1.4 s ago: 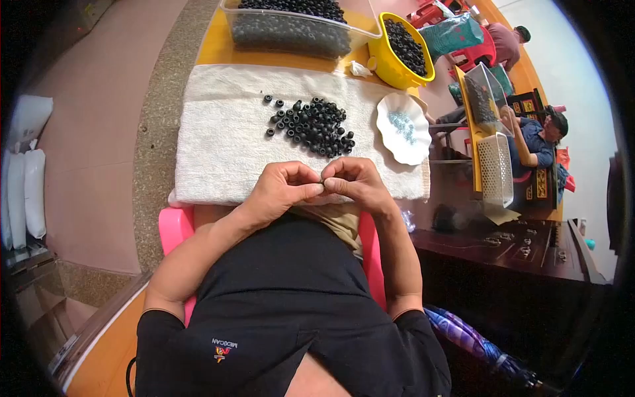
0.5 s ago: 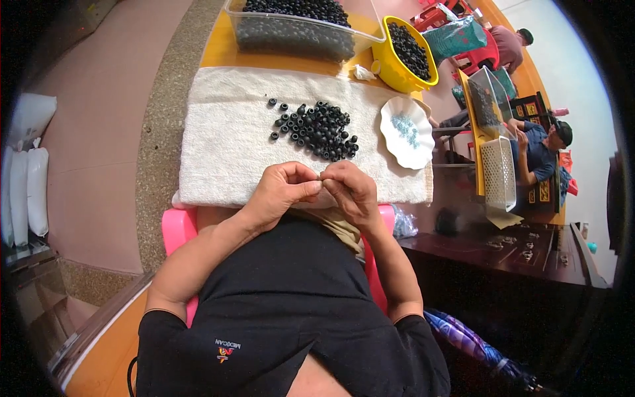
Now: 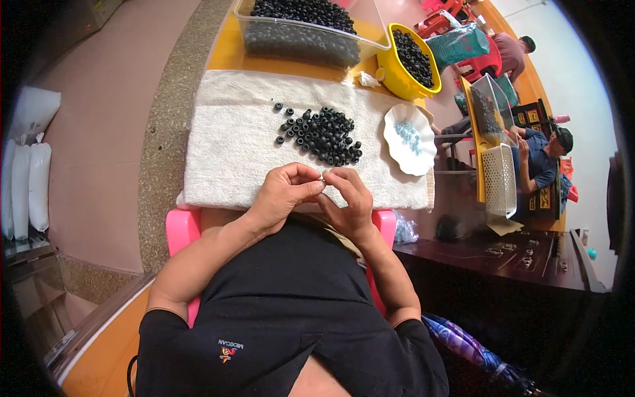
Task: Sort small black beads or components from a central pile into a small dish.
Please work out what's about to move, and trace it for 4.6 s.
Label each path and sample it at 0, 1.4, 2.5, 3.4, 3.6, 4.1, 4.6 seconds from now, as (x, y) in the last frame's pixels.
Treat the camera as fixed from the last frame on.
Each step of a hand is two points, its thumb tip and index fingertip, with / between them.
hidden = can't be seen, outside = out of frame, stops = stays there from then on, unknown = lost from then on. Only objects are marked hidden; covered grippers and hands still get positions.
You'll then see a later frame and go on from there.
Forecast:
right hand: (320, 191)/(327, 174) (322, 187)/(338, 163) (322, 191)/(329, 170) (430, 76)/(438, 72) (416, 97)/(421, 92) (363, 156)/(363, 144) (359, 154)/(356, 140)

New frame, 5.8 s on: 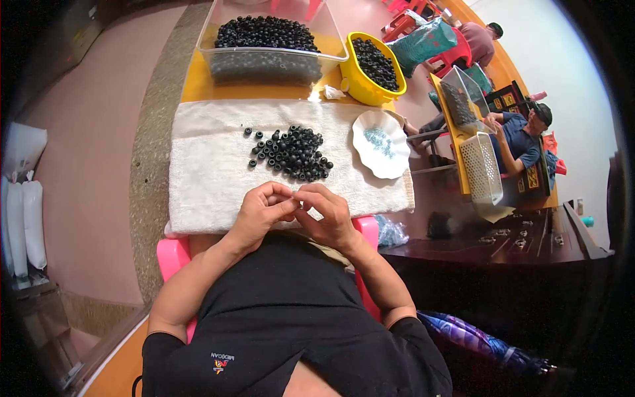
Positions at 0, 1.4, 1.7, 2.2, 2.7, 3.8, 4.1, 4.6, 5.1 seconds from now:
right hand: (297, 210)/(296, 194) (299, 210)/(301, 198) (308, 207)/(314, 199) (377, 148)/(379, 146) (377, 152)/(376, 149) (382, 147)/(380, 143) (385, 152)/(384, 147) (302, 201)/(302, 195) (300, 204)/(301, 200)

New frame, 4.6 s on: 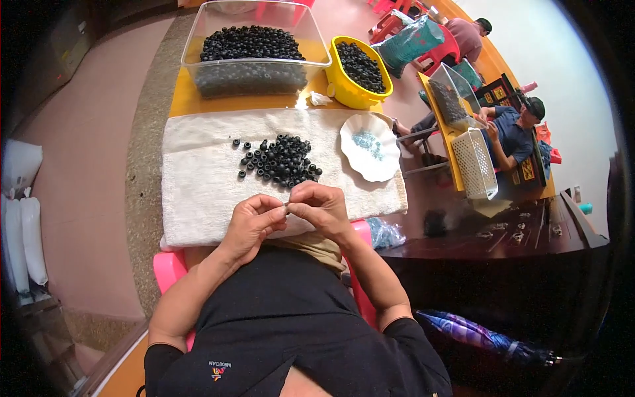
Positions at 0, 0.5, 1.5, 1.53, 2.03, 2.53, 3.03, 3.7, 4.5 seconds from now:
small black insert: hidden hidden hidden hidden hidden hidden (314, 182) (291, 199) (292, 202)
left hand: (282, 209)/(280, 206) (279, 209)/(281, 207) (283, 208)/(282, 205) (283, 208)/(282, 205) (283, 208)/(281, 206) (283, 208)/(282, 207) (283, 208)/(281, 206) (289, 217)/(294, 204) (291, 220)/(298, 207)
right hand: (292, 209)/(292, 203) (290, 212)/(291, 208) (319, 183)/(320, 174) (318, 183)/(320, 174) (321, 185)/(321, 178) (313, 186)/(313, 180) (319, 186)/(318, 180) (296, 206)/(293, 198) (294, 207)/(296, 201)

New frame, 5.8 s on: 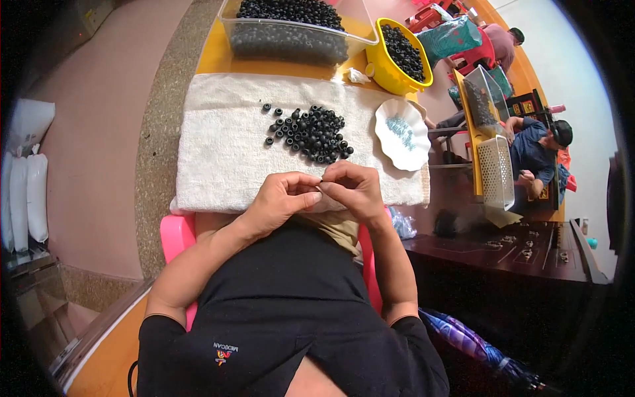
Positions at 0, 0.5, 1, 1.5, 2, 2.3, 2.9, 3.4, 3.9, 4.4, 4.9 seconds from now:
black ring bead: (319, 190) (319, 189) (316, 183) (313, 179) (316, 178) (311, 179) (316, 181) hidden hidden hidden hidden
left hand: (317, 197)/(323, 186) (316, 190)/(316, 183) (311, 184)/(310, 180) (307, 179)/(306, 177) (306, 179)/(305, 174) (306, 182)/(305, 176) (313, 185)/(311, 182) (308, 183)/(309, 181) (308, 178)/(308, 177) stops
right hand: (325, 188)/(325, 182) (325, 195)/(324, 189) (321, 187)/(320, 179) (317, 187)/(319, 175) (309, 188)/(320, 167) (310, 187)/(316, 166) (308, 192)/(317, 169) (421, 75)/(426, 64) (360, 160)/(359, 150) (331, 172)/(336, 167) (337, 166)/(337, 155)

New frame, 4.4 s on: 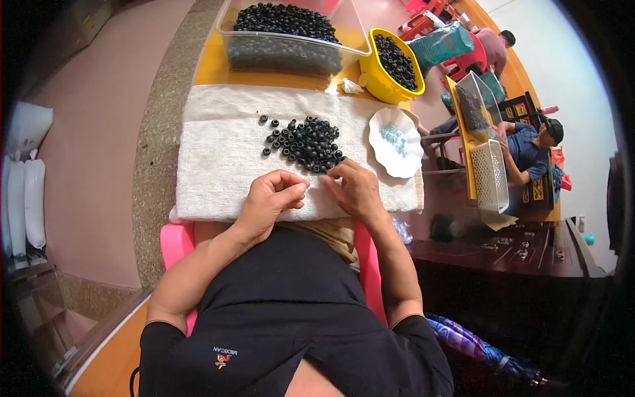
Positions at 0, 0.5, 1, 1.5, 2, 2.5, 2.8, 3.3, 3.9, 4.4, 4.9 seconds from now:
black ring bead: hidden hidden hidden (338, 174) (335, 168) (314, 196) (313, 199) (307, 193) (310, 196) (313, 199) (319, 210)
left hand: (301, 187)/(303, 184) (302, 186)/(303, 185) (302, 187)/(302, 185) (302, 187)/(302, 185) (302, 187)/(303, 185) (307, 194)/(311, 189) (307, 195)/(308, 189) (302, 188)/(301, 189) (305, 192)/(303, 190) (308, 195)/(311, 193) (317, 215)/(318, 205)
right hand: (327, 180)/(331, 176) (332, 175)/(332, 164) (330, 174)/(329, 164) (329, 175)/(332, 166) (332, 174)/(337, 163) (310, 205)/(314, 191) (305, 206)/(310, 192) (370, 171)/(373, 162) (391, 157)/(389, 155) (349, 183)/(348, 178) (326, 213)/(325, 210)

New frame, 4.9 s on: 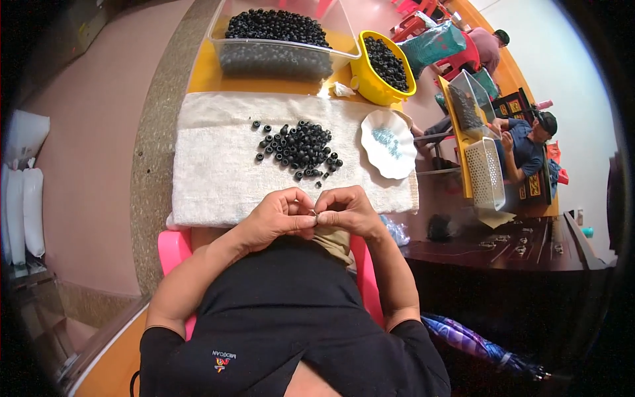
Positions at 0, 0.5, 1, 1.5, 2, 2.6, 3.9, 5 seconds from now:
small black insert: hidden hidden hidden (325, 178) (320, 186) (312, 196) (312, 200) hidden
left hand: (312, 219)/(312, 209) (308, 212)/(307, 205) (307, 207)/(307, 202) (307, 207)/(305, 204) (307, 206)/(305, 203) (310, 210)/(317, 202) (307, 206)/(308, 204) (305, 204)/(304, 201)
right hand: (320, 216)/(320, 214) (313, 228)/(311, 219) (338, 180)/(336, 171) (332, 180)/(332, 179) (335, 184)/(331, 180) (318, 201)/(316, 196) (316, 206)/(313, 202) (312, 209)/(311, 197)

